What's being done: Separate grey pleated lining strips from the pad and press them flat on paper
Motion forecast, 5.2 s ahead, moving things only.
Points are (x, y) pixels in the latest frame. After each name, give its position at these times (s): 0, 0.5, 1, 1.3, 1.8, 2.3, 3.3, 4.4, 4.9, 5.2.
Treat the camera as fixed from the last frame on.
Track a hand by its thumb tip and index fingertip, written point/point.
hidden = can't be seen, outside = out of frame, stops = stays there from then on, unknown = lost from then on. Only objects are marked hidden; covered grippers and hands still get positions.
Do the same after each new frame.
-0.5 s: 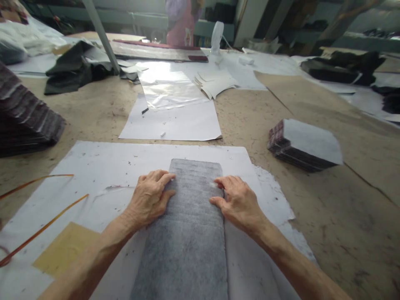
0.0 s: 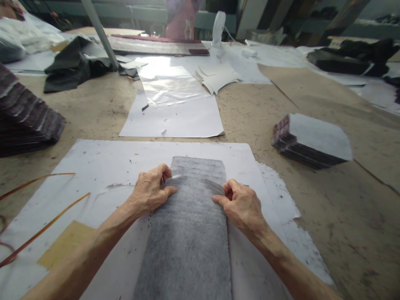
left hand: (173, 187)/(170, 180) (170, 183)/(158, 193) (169, 185)/(160, 194) (171, 186)/(163, 194) (172, 184)/(175, 171) (173, 184)/(168, 178) (173, 175)/(167, 182) (178, 203)/(164, 194) (165, 196)/(157, 208) unknown
right hand: (217, 196)/(225, 197) (219, 192)/(229, 203) (220, 193)/(226, 202) (220, 194)/(226, 203) (218, 191)/(218, 178) (219, 190)/(227, 196) (219, 189)/(225, 197) (208, 206)/(221, 201) (220, 205)/(232, 221) (220, 207)/(230, 220)

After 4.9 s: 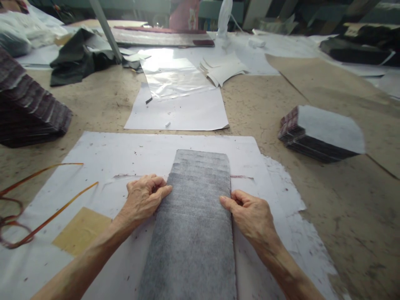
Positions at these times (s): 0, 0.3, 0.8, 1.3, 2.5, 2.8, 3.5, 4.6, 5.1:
right hand: (224, 196)/(236, 211) (224, 197)/(235, 210) (225, 196)/(232, 189) (224, 198)/(227, 198) (223, 204)/(235, 214) (223, 204)/(232, 211) (217, 213)/(224, 208) (223, 208)/(233, 223) (223, 210)/(234, 223)

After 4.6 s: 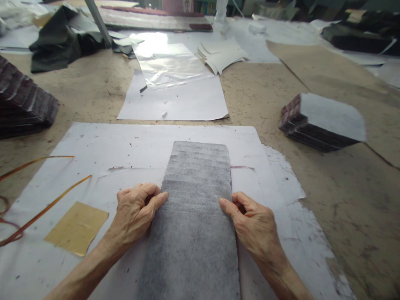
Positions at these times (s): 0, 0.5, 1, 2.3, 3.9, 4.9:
right hand: (224, 198)/(234, 213) (224, 200)/(236, 213) (225, 202)/(233, 211) (226, 234)/(226, 214) (250, 274)/(238, 257) (222, 173)/(223, 173)

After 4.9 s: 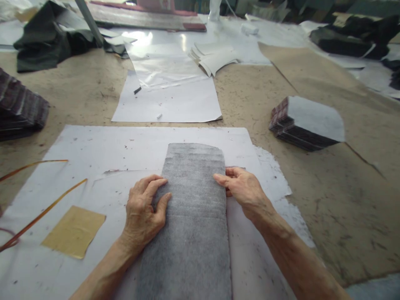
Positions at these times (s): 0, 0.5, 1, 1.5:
left hand: (167, 192)/(168, 182) (166, 192)/(167, 182) (167, 192)/(168, 179) (164, 191)/(161, 175)
right hand: (215, 174)/(217, 173) (211, 180)/(212, 175) (211, 178)/(210, 175) (208, 185)/(207, 177)

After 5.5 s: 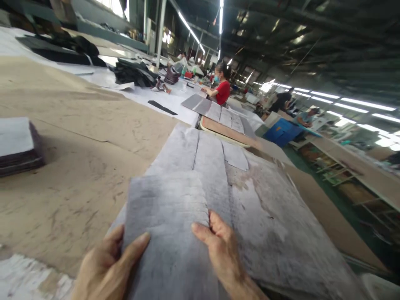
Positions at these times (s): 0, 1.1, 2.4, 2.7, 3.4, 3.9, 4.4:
stack of overlapping grey lining pieces: (170, 242) (240, 194) (240, 171) stops
left hand: (154, 222)/(152, 215) (226, 181)/(214, 182) (230, 156)/(226, 162) stops
right hand: (196, 223)/(195, 224) (259, 189)/(255, 190) (250, 167)/(250, 171) (249, 167)/(249, 171) (249, 168)/(249, 171) (250, 167)/(251, 168) (243, 161)/(245, 159)

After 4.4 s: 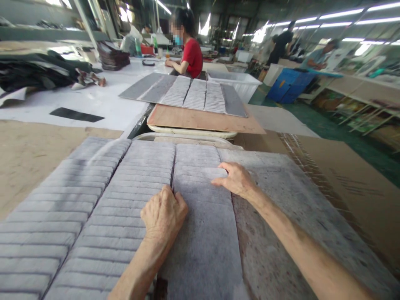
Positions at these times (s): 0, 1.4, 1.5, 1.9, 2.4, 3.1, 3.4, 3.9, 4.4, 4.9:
left hand: (174, 193)/(172, 200) (175, 193)/(173, 202) (174, 193)/(173, 202) (174, 195)/(172, 200) (174, 194)/(171, 201) (178, 195)/(173, 200) (178, 195)/(173, 200) (177, 204)/(171, 193) (189, 222)/(181, 191) (204, 231)/(197, 193)
right hand: (215, 180)/(218, 173) (220, 201)/(220, 202) (219, 202)/(220, 202) (221, 202)/(229, 205) (224, 198)/(228, 205) (224, 198)/(228, 204) (224, 197)/(228, 205) (224, 197)/(230, 205) (224, 198)/(229, 206) (228, 199)/(232, 201)

